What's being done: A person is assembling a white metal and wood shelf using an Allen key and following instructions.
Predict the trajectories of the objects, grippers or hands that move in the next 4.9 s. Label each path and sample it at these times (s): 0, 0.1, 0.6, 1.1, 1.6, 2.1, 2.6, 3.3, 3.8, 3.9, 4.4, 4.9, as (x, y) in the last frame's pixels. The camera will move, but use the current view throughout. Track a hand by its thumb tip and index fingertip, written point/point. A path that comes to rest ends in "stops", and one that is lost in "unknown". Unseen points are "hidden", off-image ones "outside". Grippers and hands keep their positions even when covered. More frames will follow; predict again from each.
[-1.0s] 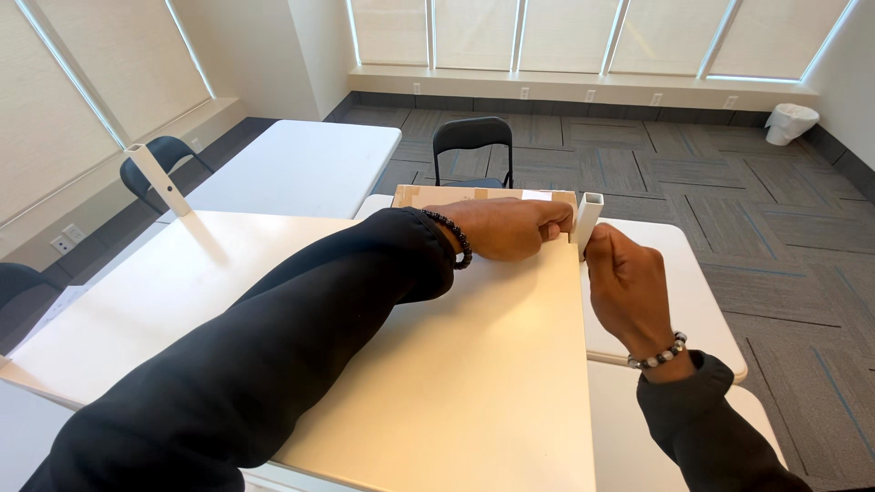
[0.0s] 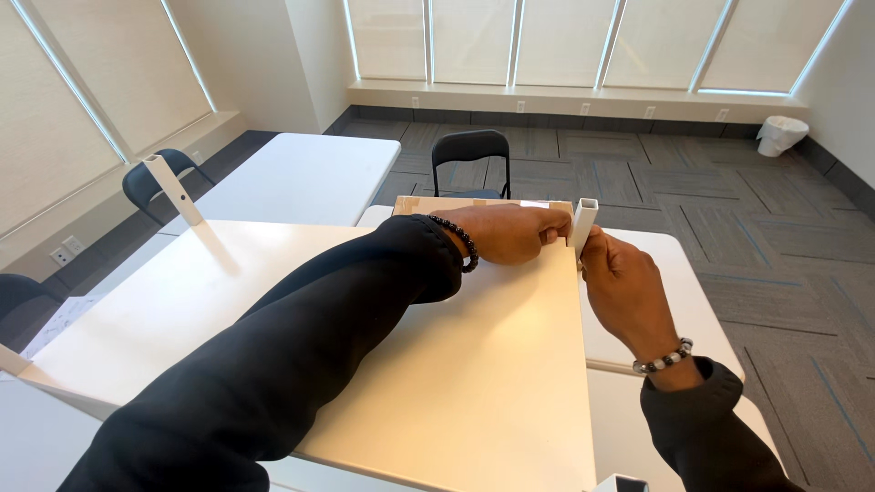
small metal Allen key: (580, 267) (580, 267) (583, 275) (586, 263) (590, 254) (593, 272) hidden hidden (581, 248) (576, 251) (579, 253) hidden
left hand: (550, 228)/(566, 242) (551, 226)/(563, 242) (553, 233)/(542, 259) (556, 236)/(527, 255) (556, 234)/(539, 257) (563, 243)/(562, 262) (558, 235)/(553, 266) (550, 228)/(550, 251) (545, 221)/(544, 246) (543, 221)/(542, 244) (548, 223)/(546, 246) (553, 227)/(551, 249)
right hand: (600, 225)/(588, 269) (600, 221)/(586, 275) (600, 241)/(586, 275) (585, 271)/(592, 255) (592, 268)/(598, 250) (605, 270)/(606, 262) (608, 246)/(596, 286) (595, 241)/(587, 258) (598, 228)/(586, 269) (589, 239)/(582, 246) (601, 227)/(586, 274) (600, 219)/(588, 279)

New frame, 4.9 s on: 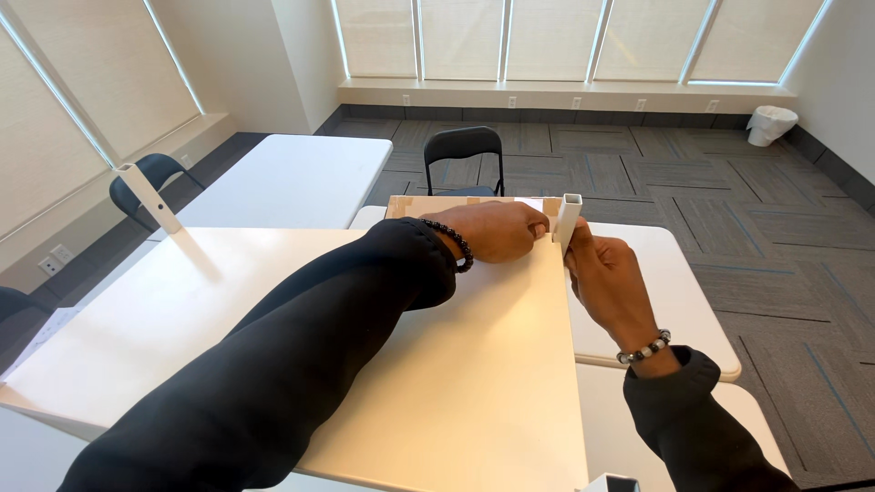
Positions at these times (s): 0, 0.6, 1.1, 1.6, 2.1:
left hand: (541, 225)/(540, 247) (535, 213)/(521, 248) (533, 213)/(528, 235) (538, 216)/(533, 233) (549, 235)/(544, 218)
right hand: (588, 215)/(577, 276) (585, 233)/(579, 232) (578, 210)/(571, 237) (587, 219)/(569, 247) (579, 232)/(569, 235)

